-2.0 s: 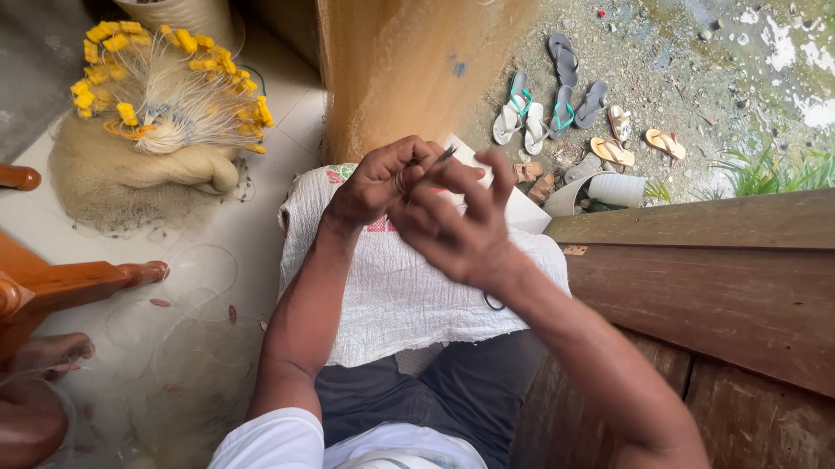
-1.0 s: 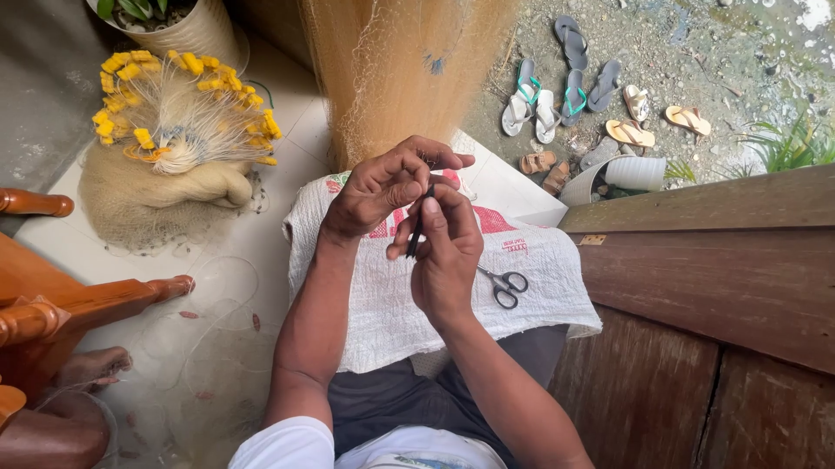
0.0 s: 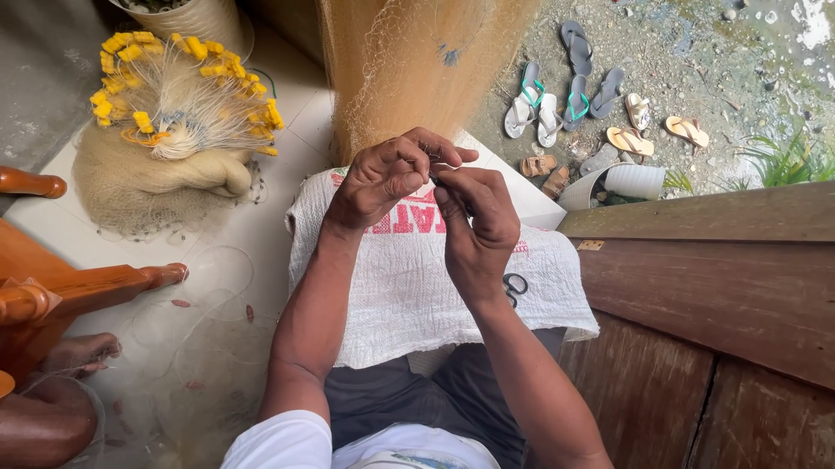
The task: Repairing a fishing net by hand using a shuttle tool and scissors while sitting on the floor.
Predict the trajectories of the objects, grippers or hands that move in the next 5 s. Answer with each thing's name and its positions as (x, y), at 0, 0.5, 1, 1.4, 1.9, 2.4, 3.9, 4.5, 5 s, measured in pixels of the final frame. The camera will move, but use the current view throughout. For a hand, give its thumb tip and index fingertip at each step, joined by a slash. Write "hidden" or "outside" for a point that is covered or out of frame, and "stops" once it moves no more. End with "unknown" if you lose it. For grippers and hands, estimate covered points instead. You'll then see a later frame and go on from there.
black netting shuttle: (440, 186) (458, 183) (503, 246) (474, 217) (465, 236) (476, 248) (501, 261) (459, 296) (448, 297)
fine golden fishing net: (417, 73) (414, 76) (415, 73) (410, 74) (393, 88) (386, 91) (374, 81) (370, 109) (373, 84)
left hand: (420, 180)/(426, 184) (415, 173)/(422, 178) (418, 162)/(422, 166) (419, 173)/(422, 174) (425, 179)/(429, 179) (422, 181)/(425, 182) (390, 181)/(404, 176) (389, 240)/(402, 202) (383, 214)/(390, 210)
right hand: (437, 185)/(437, 172) (459, 194)/(469, 165) (513, 273)/(512, 248) (451, 207)/(454, 190) (450, 222)/(442, 216) (461, 232)/(451, 229) (477, 253)/(466, 246) (436, 293)/(427, 288) (428, 294)/(417, 286)

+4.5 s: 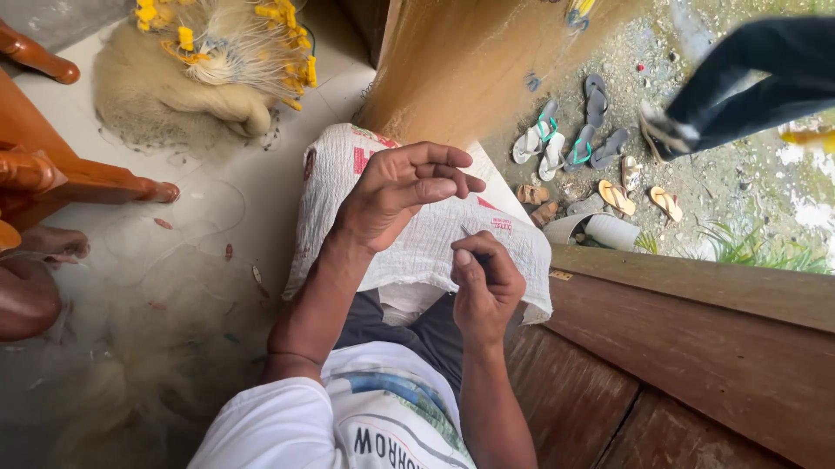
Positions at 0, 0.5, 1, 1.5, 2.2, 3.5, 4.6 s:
black netting shuttle: (480, 259) (474, 255) (478, 281) (461, 277) (424, 239) (509, 123) (455, 163)
fine golden fishing net: (470, 76) (474, 58) (480, 71) (488, 64) (485, 52) (474, 41) (470, 47)
left hand: (449, 187)/(464, 162) (443, 169)/(447, 169) (426, 191)/(424, 195) (422, 184)/(422, 192) (412, 162)/(425, 148) (414, 147)/(425, 154) (425, 159)/(431, 163)
right hand: (462, 251)/(454, 246) (458, 247)/(450, 240) (455, 269)/(448, 264) (438, 265)/(430, 259) (401, 217)/(390, 214) (482, 109)/(490, 78) (450, 158)/(450, 149)

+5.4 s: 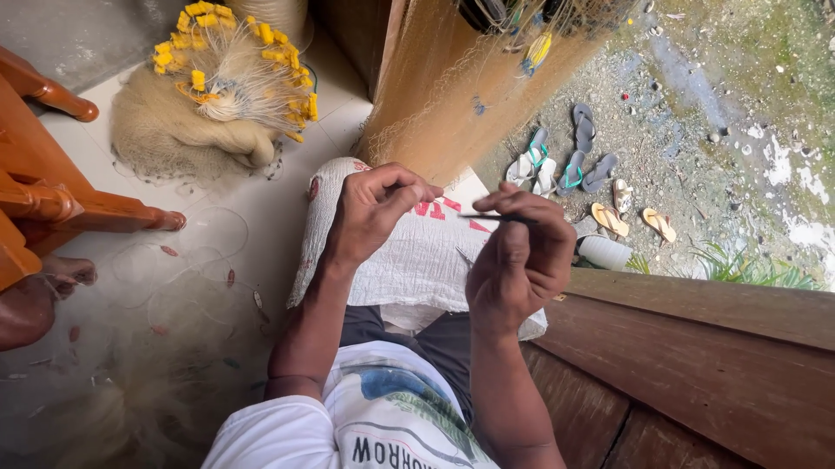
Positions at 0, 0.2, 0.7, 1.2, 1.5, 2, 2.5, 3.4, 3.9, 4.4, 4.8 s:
black netting shuttle: (496, 218) (479, 214) (445, 206) (451, 210) (451, 211) (453, 207) (498, 218) (479, 216) (482, 213) (464, 211) (464, 217)
fine golden fishing net: (457, 91) (456, 92) (458, 98) (455, 100) (454, 100) (456, 100) (454, 98) (468, 112) (470, 112) (467, 117) (467, 119)
left hand: (421, 191)/(428, 202) (418, 193)/(419, 209) (420, 198)/(418, 215) (421, 199)/(422, 216) (423, 200)/(422, 216) (427, 204)/(427, 217) (427, 190)/(431, 203) (414, 180)/(429, 183) (426, 188)/(426, 189) (424, 192)/(425, 204) (427, 203)/(425, 210)
right hand: (518, 222)/(520, 216) (475, 213)/(471, 203) (438, 202)/(440, 192) (438, 198)/(444, 200) (439, 198)/(445, 203) (440, 198)/(448, 197) (506, 225)/(505, 212) (445, 198)/(456, 185) (448, 195)/(461, 187) (442, 195)/(442, 193) (438, 197)/(439, 200)

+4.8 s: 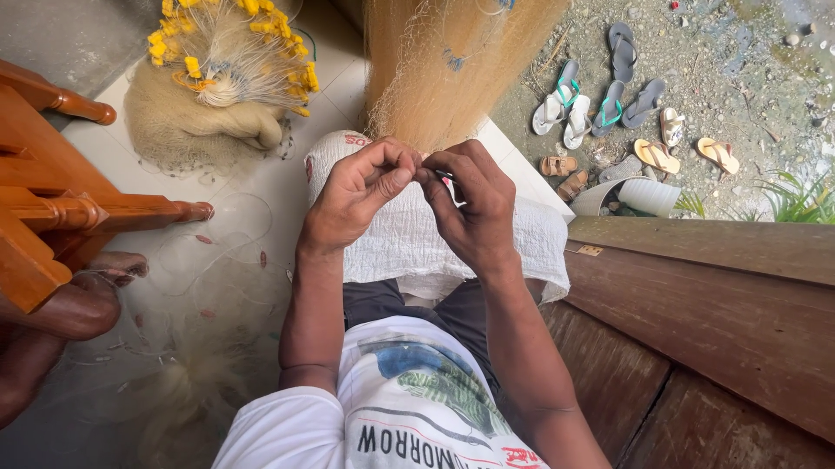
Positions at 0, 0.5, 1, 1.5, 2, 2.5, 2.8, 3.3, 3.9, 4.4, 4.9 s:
black netting shuttle: (453, 185) (470, 177) (466, 169) (465, 173) (463, 181) (456, 196) (451, 206) (452, 192) (461, 201) (464, 209) (470, 208)
fine golden fishing net: (444, 68) (444, 70) (444, 72) (443, 73) (439, 76) (431, 75) (429, 79) (425, 79) (431, 83) stops
left hand: (411, 173)/(411, 181) (421, 185)/(417, 187) (422, 188)/(418, 189) (423, 186)/(422, 187) (421, 187)/(417, 186) (409, 186)/(412, 187) (411, 189)/(411, 189) (407, 189)/(406, 193) (406, 192)/(404, 196) stops
right hand: (421, 166)/(422, 168) (441, 170)/(436, 168) (436, 169)/(437, 173) (436, 172)/(438, 175) (435, 180)/(433, 179) (412, 186)/(413, 181) (417, 182)/(417, 182) (418, 165)/(422, 164) (442, 183)/(444, 180) (450, 191)/(445, 195) (461, 188)/(454, 189)

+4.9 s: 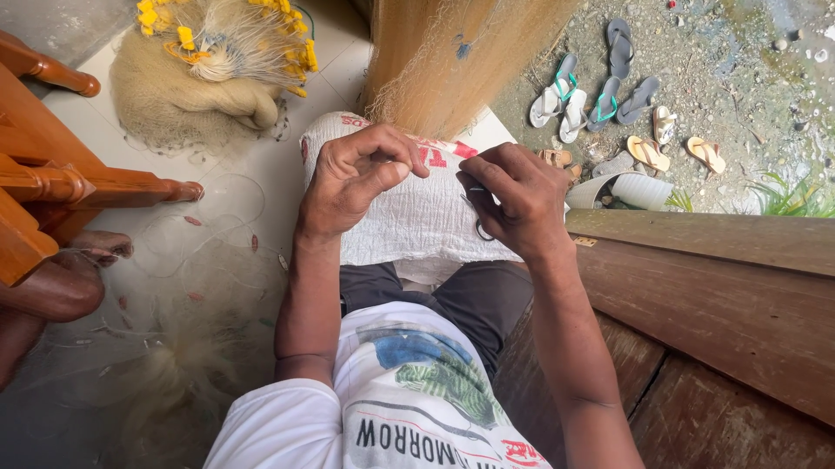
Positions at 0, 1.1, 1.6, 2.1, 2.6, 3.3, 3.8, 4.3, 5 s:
black netting shuttle: (478, 191) (433, 255) (417, 242) (405, 241) (417, 229) (409, 239) (394, 237) (402, 240) (435, 251)
fine golden fishing net: (450, 60) (462, 65) (465, 44) (458, 36) (471, 23) (462, 39) (451, 31) (452, 32) (457, 25)
left hand: (409, 170)/(407, 177) (418, 182)/(416, 188) (423, 153)/(439, 155) (405, 137)/(443, 154) (385, 121)/(398, 119) (402, 144)/(388, 139) (395, 148)/(401, 134) (393, 148)/(404, 150) (401, 170)/(403, 176)
right hand: (469, 171)/(461, 171) (420, 230)/(409, 231) (397, 213)/(388, 211) (378, 219)/(369, 217) (388, 211)/(379, 206) (376, 219)/(369, 214) (365, 218)/(356, 216) (374, 218)/(368, 216) (423, 248)/(429, 209)

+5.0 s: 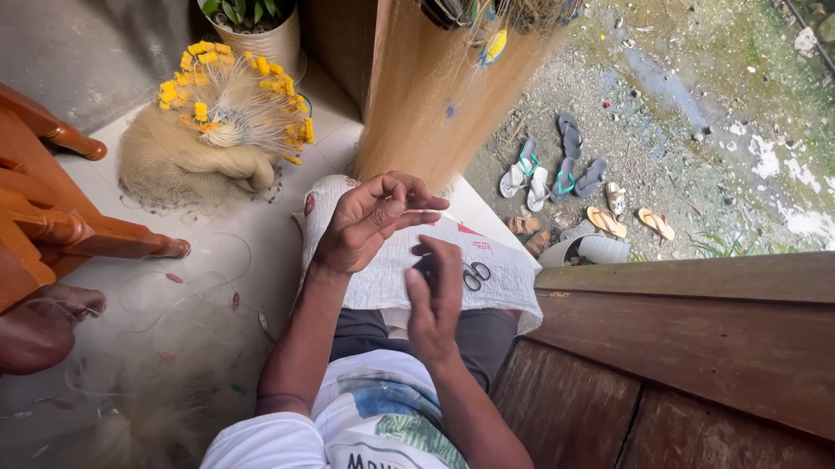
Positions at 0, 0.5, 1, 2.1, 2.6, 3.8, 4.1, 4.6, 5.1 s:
black netting shuttle: (424, 270) (427, 307) (454, 280) (438, 185) (435, 192) hidden hidden (419, 246) (445, 268)
left hand: (397, 201)/(398, 208) (410, 217)/(397, 208) (401, 209)/(392, 206) (409, 213)/(399, 209) (411, 219)/(401, 209) (420, 228)/(402, 220) (414, 207)/(395, 210) (405, 217)/(386, 210) (399, 211)/(380, 207)
right hand: (414, 266)/(419, 235) (431, 307)/(426, 277) (458, 280)/(460, 253) (447, 174)/(437, 189) (435, 185)/(432, 199) (408, 226)/(398, 232) (376, 340)/(363, 338) (430, 230)/(430, 224) (468, 261)/(467, 250)

